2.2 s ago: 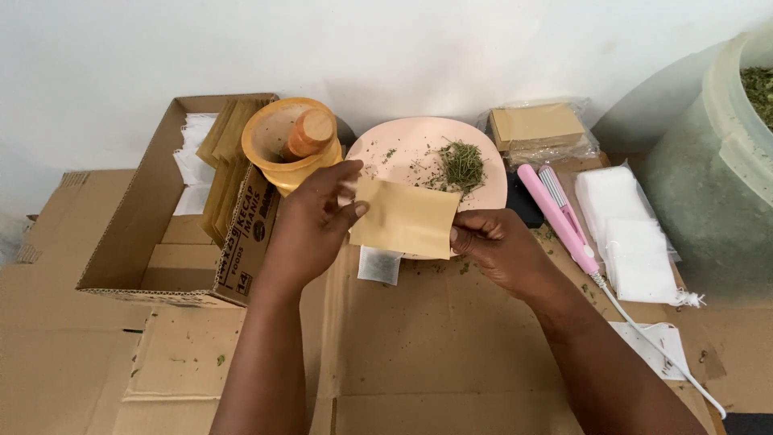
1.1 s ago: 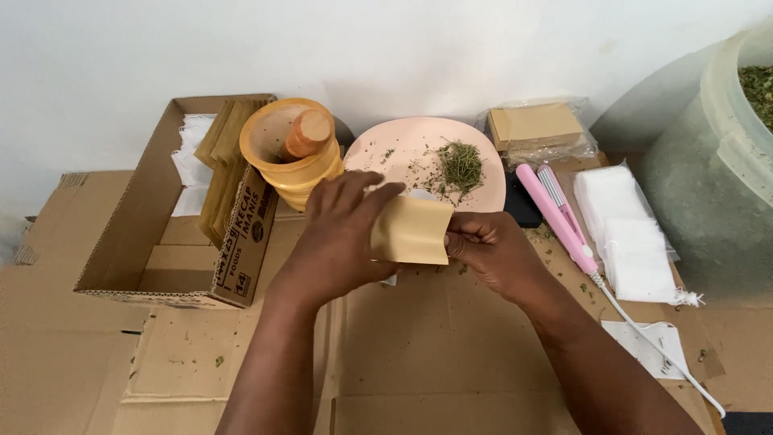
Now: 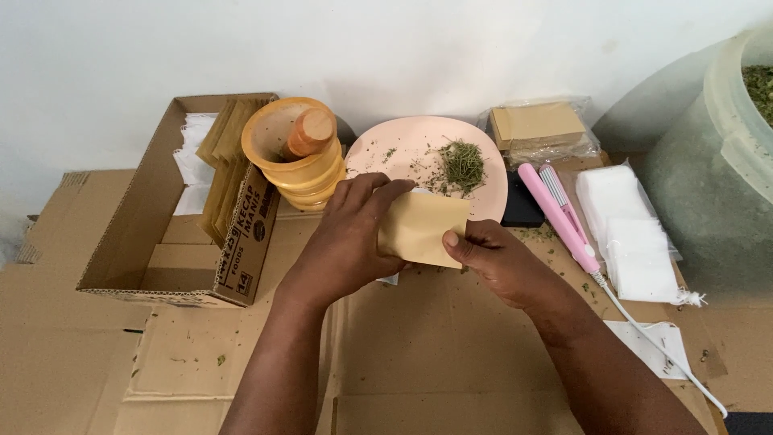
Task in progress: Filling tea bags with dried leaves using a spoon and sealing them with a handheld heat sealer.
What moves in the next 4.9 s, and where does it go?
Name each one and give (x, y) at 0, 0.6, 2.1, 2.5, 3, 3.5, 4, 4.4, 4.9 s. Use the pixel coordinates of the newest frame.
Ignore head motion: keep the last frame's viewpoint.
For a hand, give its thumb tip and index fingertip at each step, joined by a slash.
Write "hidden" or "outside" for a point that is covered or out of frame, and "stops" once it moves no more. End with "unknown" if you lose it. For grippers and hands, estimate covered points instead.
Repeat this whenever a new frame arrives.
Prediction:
brown kraft paper pouch: (422, 228) (422, 226) (341, 232) (337, 235) (342, 237) (351, 238) (356, 239) stops
filled white tea bag: (389, 278) (389, 278) (389, 278) (364, 255) (367, 239) (398, 216) (391, 223) stops
left hand: (395, 263)/(406, 188) (400, 270)/(406, 189) (368, 265)/(341, 204) (366, 263)/(336, 207) (370, 266)/(343, 208) (368, 272)/(347, 211) (368, 269)/(352, 211) stops
right hand: (453, 233)/(441, 256) (460, 235)/(440, 250) (409, 235)/(402, 211) (383, 237)/(383, 216) (391, 227)/(387, 219) (439, 196)/(436, 195) (425, 206)/(425, 203) (420, 207)/(419, 204) (416, 210)/(416, 206)

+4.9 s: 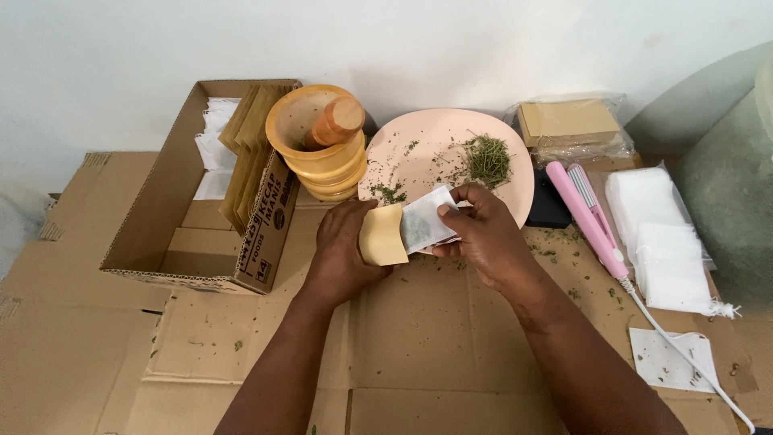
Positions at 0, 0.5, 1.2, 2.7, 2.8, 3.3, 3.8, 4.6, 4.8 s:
brown kraft paper pouch: (380, 236) (381, 236) (375, 238) (389, 259) (390, 260) (386, 264) (388, 265) (390, 246) (396, 241)
filled white tea bag: (429, 220) (427, 223) (422, 227) (430, 260) (429, 260) (420, 277) (415, 275) (412, 258) (418, 252)
left hand: (388, 269)/(376, 203) (390, 268)/(378, 202) (394, 275)/(384, 204) (405, 295)/(420, 224) (405, 296)/(419, 224) (401, 295)/(416, 234) (394, 291)/(421, 240) (374, 251)/(402, 226) (386, 245)/(404, 226)
right hand: (442, 205)/(441, 201) (430, 217)/(437, 210) (442, 202)/(434, 217) (443, 249)/(424, 249) (446, 249)/(425, 250) (431, 264)/(409, 260) (428, 275)/(405, 264) (428, 262)/(425, 258) (425, 259)/(429, 248)

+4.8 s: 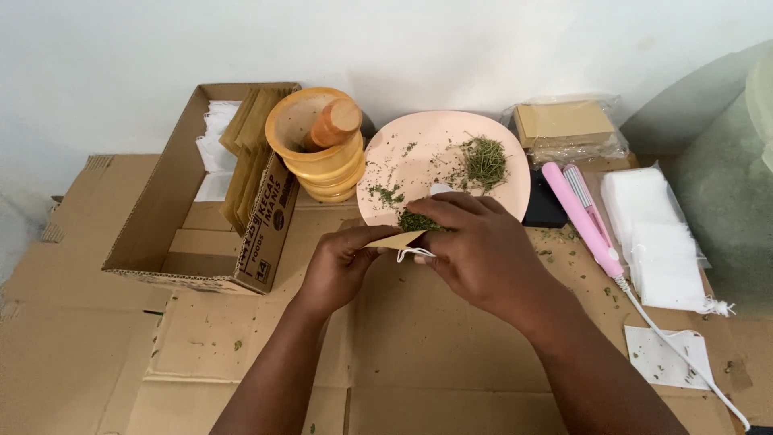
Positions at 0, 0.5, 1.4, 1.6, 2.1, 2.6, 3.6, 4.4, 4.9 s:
brown kraft paper pouch: (393, 242) (401, 245) (421, 203) (423, 204) (423, 206) (417, 208) (417, 205) (405, 202) (404, 202)
left hand: (383, 246)/(400, 227) (394, 254)/(401, 228) (386, 176)/(400, 169) (392, 180)/(403, 167) (391, 183)/(399, 165) (384, 183)/(396, 163) (382, 184)/(393, 164) (372, 180)/(380, 168) (372, 180)/(381, 168)
right hand: (421, 260)/(425, 248) (422, 267)/(435, 262) (450, 234)/(449, 226) (447, 240)/(454, 228) (451, 247)/(451, 234) (459, 253)/(442, 244) (451, 241)/(450, 237) (431, 236)/(427, 218) (460, 201)/(440, 201)

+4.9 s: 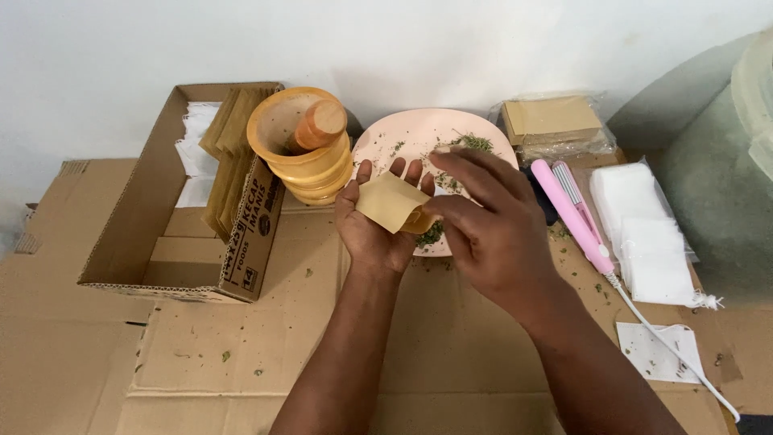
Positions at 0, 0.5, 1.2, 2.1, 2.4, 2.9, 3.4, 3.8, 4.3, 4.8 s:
brown kraft paper pouch: (393, 203) (397, 203) (402, 202) (408, 188) (427, 175) (444, 227) (438, 228) stops
left hand: (359, 181)/(367, 168) (361, 181)/(372, 169) (369, 181)/(376, 168) (363, 182)/(359, 156) (390, 175)/(378, 146) (444, 228)/(442, 176) (446, 192)/(443, 195) (423, 189)/(430, 191) (417, 191)/(421, 196) (410, 184)/(422, 187)
right hand: (448, 203)/(428, 203) (438, 257)/(426, 233) (446, 243)/(431, 231) (436, 195)/(439, 201) (477, 184)/(479, 187) (471, 195)/(467, 183) (450, 194)/(457, 178) (455, 192)/(458, 188) (455, 197)/(456, 191) (458, 199)/(460, 202)

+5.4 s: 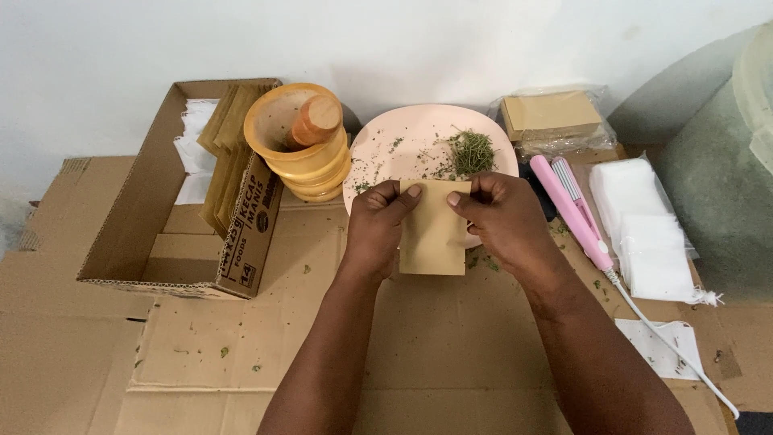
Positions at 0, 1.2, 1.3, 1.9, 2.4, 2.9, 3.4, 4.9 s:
brown kraft paper pouch: (434, 227) (429, 220) (431, 214) (427, 216) (418, 214) (416, 214) (422, 219) (426, 232)
pink handheld heat sealer: (572, 210) (572, 210) (572, 210) (572, 210) (572, 210) (571, 208) (525, 194) (478, 211)
left hand: (424, 185)/(427, 195) (413, 187)/(418, 193) (420, 195)/(421, 196) (408, 197)/(411, 206) (411, 192)/(372, 213) (408, 194)/(366, 211) (415, 198)/(372, 216) (424, 207)/(423, 217)
right hand: (456, 193)/(465, 206) (456, 192)/(461, 201) (460, 191)/(466, 201) (464, 185)/(461, 188) (561, 160)/(562, 157) (563, 222)/(579, 209) (516, 218)/(525, 159) (473, 213)/(467, 185)

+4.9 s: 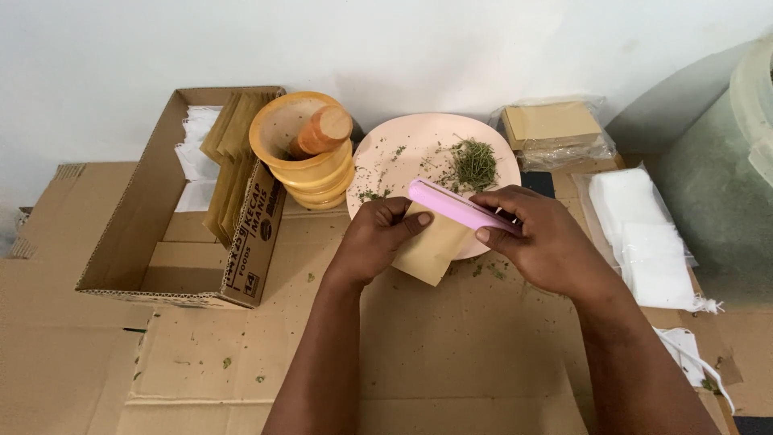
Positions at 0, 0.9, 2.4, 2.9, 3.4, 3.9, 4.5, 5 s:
brown kraft paper pouch: (432, 240) (436, 239) (443, 228) (442, 226) (441, 229) (437, 235) stops
left hand: (430, 216)/(429, 226) (428, 220)/(424, 228) (439, 247)/(433, 230) (433, 242)/(428, 229) (442, 235)/(438, 226) (439, 230)/(434, 227) stops
right hand: (480, 222)/(473, 194) (484, 226)/(479, 202) (495, 225)/(488, 199) (492, 224)/(486, 197) (488, 225)/(483, 199) stops

